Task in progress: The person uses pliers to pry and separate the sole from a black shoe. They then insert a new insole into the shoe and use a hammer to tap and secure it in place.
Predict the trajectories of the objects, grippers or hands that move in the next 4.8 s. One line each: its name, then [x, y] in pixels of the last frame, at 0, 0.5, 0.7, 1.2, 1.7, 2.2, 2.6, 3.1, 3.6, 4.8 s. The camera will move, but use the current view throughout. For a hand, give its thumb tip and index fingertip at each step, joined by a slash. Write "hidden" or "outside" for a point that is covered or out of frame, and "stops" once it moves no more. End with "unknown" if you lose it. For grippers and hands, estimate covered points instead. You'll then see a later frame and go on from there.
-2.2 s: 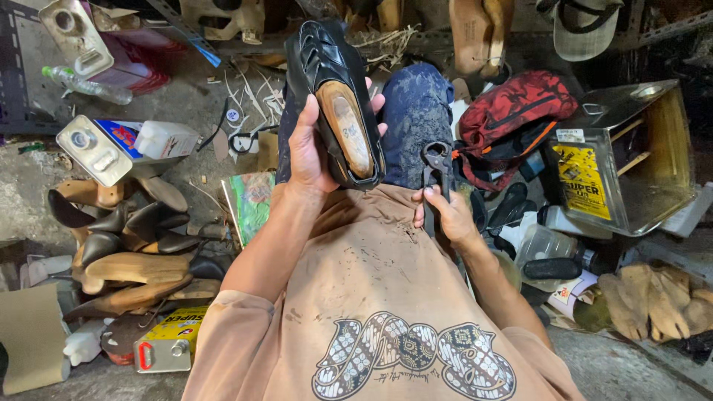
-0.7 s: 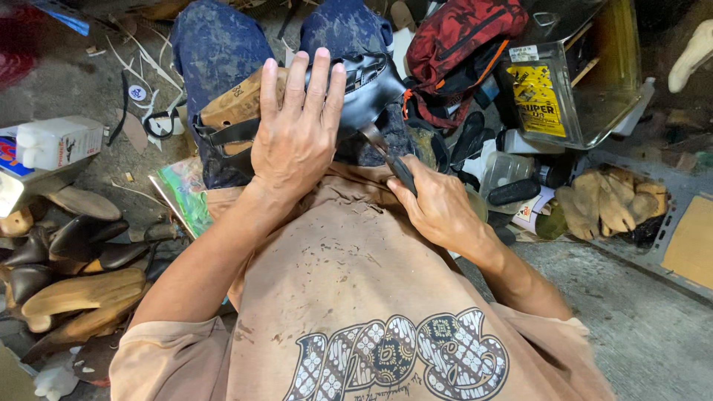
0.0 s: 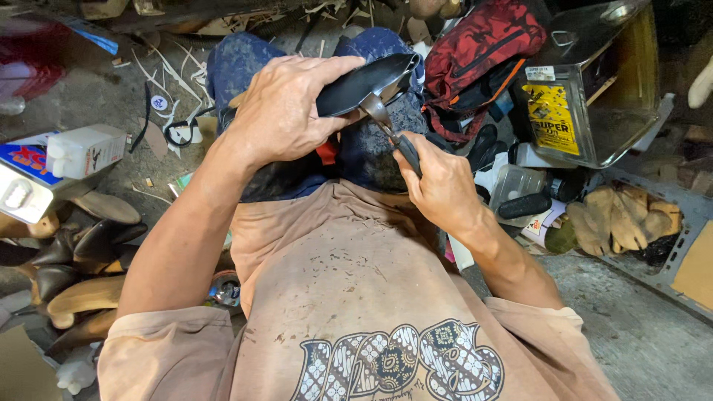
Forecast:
black leather shoe on wooden last: [334, 94] [337, 89] [342, 95] [340, 94] [333, 97] [323, 101] [309, 105] [303, 114] [310, 117] [320, 91]
black-handled metal pliers: [396, 136] [393, 133] [389, 137] [386, 141] [403, 122] [367, 120] [476, 166] [364, 185] [338, 191] [335, 154]
left hand: [361, 121]/[365, 67] [368, 111]/[370, 59] [360, 119]/[371, 57] [364, 111]/[361, 66] [354, 101]/[363, 70] [344, 117]/[363, 82] [267, 140]/[226, 83] [267, 156]/[264, 156] [283, 175]/[263, 151] [275, 139]/[263, 109]
right hand: [401, 163]/[401, 144] [400, 152]/[399, 135] [399, 154]/[397, 139] [396, 160]/[393, 147] [400, 155]/[412, 126] [391, 153]/[387, 119] [481, 177]/[448, 153] [360, 218]/[358, 201] [346, 216]/[334, 195] [351, 173]/[347, 159]

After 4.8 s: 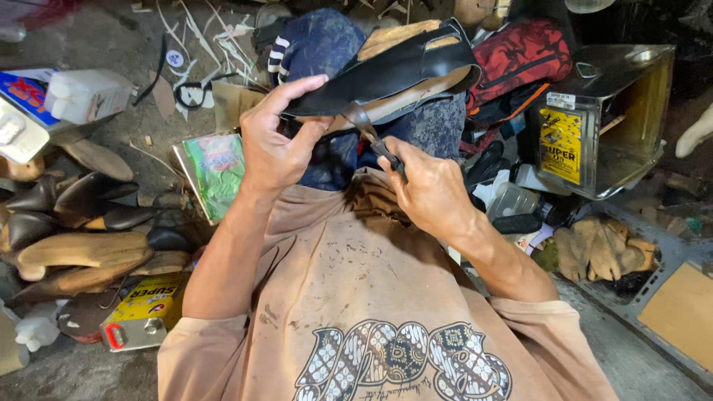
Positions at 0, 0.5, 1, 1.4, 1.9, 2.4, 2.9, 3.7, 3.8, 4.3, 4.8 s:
black leather shoe on wooden last: [384, 76] [389, 73] [385, 72] [387, 86] [389, 81] [384, 75] [393, 102] [363, 126] [367, 125] [363, 105] [356, 99]
black-handled metal pliers: [377, 143] [381, 144] [377, 135] [375, 153] [377, 159] [373, 135] [503, 94] [465, 143] [472, 138] [464, 132] [466, 131]
left hand: [326, 116]/[322, 84] [324, 116]/[322, 66] [327, 114]/[330, 76] [328, 146]/[328, 91] [345, 109]/[332, 88] [330, 122]/[330, 99] [332, 155]/[338, 112] [365, 160]/[377, 124] [366, 156]/[380, 121] [356, 135]/[374, 110] [340, 104]/[375, 103]
right hand: [390, 165]/[388, 150] [391, 170]/[391, 148] [382, 151]/[383, 141] [379, 171]/[381, 161] [382, 187]/[381, 172] [387, 165]/[382, 146] [459, 114]/[463, 84] [453, 145]/[439, 153] [461, 139]/[447, 146] [451, 138]/[438, 141] [450, 137]/[439, 139]

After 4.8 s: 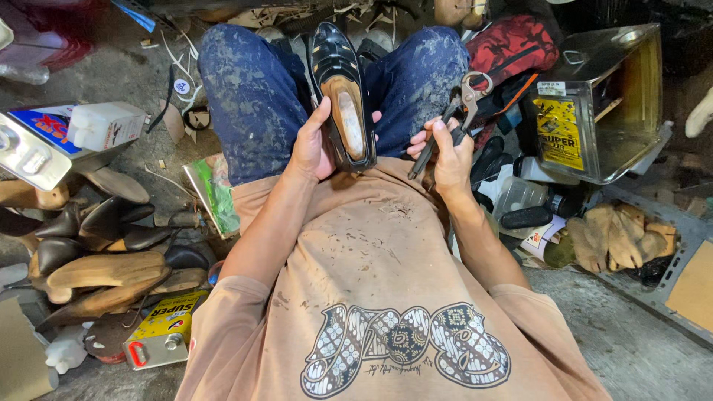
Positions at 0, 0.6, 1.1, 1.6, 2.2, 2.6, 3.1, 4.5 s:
black leather shoe on wooden last: [342, 98] [320, 132] [359, 153] [357, 142] [343, 129] [289, 103] [334, 147] [329, 112]
left hand: [327, 104]/[361, 101] [261, 136]/[284, 80] [329, 146]/[371, 127] [300, 128]/[362, 105] [274, 112]/[345, 95] [246, 112]/[300, 89] [312, 192]/[344, 140] [296, 88]/[295, 60]

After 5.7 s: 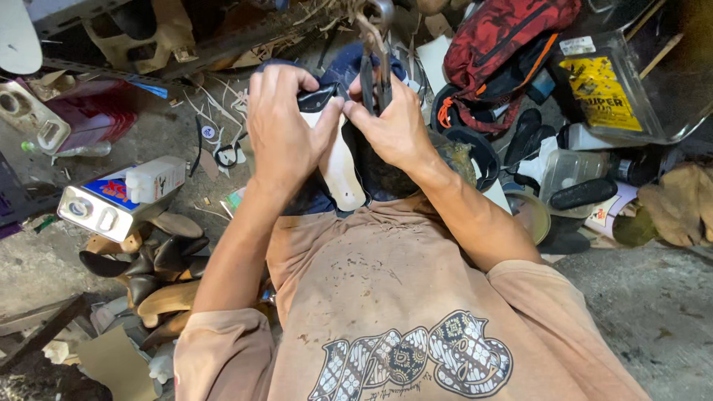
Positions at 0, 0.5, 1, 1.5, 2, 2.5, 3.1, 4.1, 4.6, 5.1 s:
black leather shoe on wooden last: [334, 143] [336, 150] [299, 130] [308, 131] [303, 148] [303, 148] [295, 149] [302, 148] [281, 123] [289, 107]
black-handled metal pliers: [374, 61] [363, 66] [404, 106] [335, 214] [351, 230] [360, 211] [366, 219] [353, 219] [340, 184] [335, 177]
left hand: [338, 107]/[311, 97] [325, 108]/[311, 92] [273, 148]/[236, 105] [286, 186]/[261, 161] [296, 201]/[282, 186] [298, 203]/[284, 187] [288, 194]/[267, 173] [292, 204]/[283, 189] [276, 175]/[256, 155] [275, 164]/[255, 142]
right hand: [349, 109]/[355, 99] [345, 112]/[348, 101] [388, 149]/[386, 126] [343, 234]/[330, 214] [353, 253]/[353, 248] [365, 232]/[369, 225] [374, 246]/[375, 238] [361, 251]/[375, 264] [350, 204]/[351, 192] [347, 198]/[346, 183]

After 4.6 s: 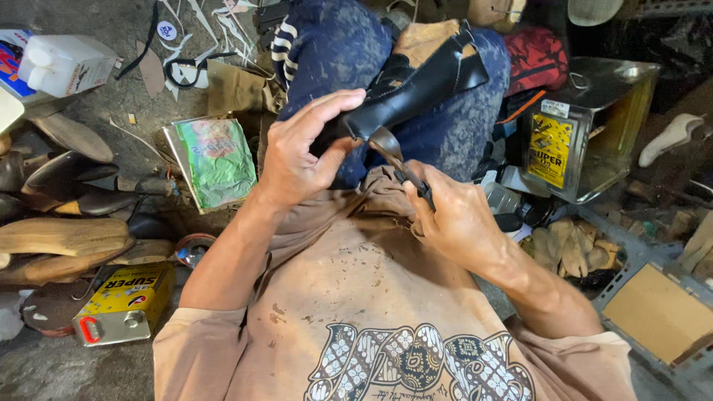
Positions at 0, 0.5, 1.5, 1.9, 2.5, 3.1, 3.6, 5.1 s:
black leather shoe on wooden last: [410, 85] [418, 68] [409, 66] [411, 69] [400, 96] [416, 98] [417, 93] [425, 107]
black-handled metal pliers: [401, 167] [402, 153] [397, 154] [398, 160] [406, 191] [430, 148] [419, 179] [422, 155]
left hand: [365, 138]/[362, 107] [362, 123]/[358, 90] [353, 124]/[353, 89] [359, 152]/[360, 93] [356, 126]/[350, 93] [363, 124]/[360, 96] [366, 123]/[361, 93] [368, 141]/[371, 105]
right hand: [409, 192]/[407, 179] [410, 185]/[409, 169] [398, 177]/[404, 167] [408, 179]/[407, 176] [405, 200]/[407, 199] [430, 167]/[440, 172] [413, 201]/[420, 195] [430, 176]/[438, 156]

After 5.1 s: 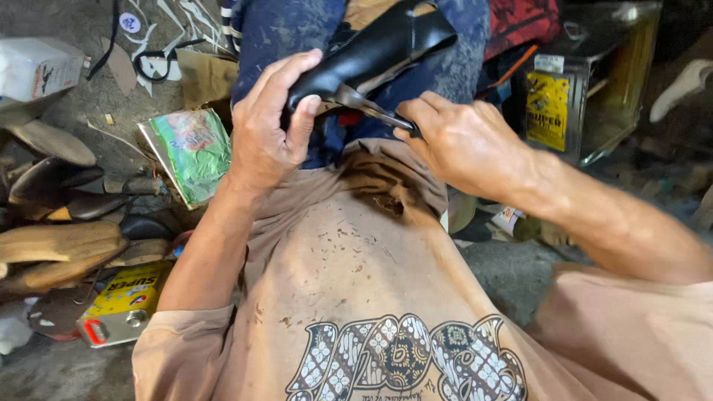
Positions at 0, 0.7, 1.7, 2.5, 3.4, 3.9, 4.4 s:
black leather shoe on wooden last: [373, 53] [381, 50] [376, 42] [378, 44] [366, 78] [368, 75] [353, 81]
black-handled metal pliers: [379, 111] [383, 123] [378, 101] [376, 118] [425, 194] stops
cobbler's hammer: hidden hidden hidden hidden hidden [476, 72] [381, 97]
left hand: [313, 100]/[314, 60] [322, 112]/[326, 66] [325, 79]/[308, 32] [337, 91]/[319, 52] [335, 72]/[308, 41] [328, 99]/[326, 36] [322, 110]/[311, 37]
right hand: [399, 138]/[407, 115] [409, 147]/[414, 122] [389, 117]/[397, 110] [382, 141]/[386, 133] unknown

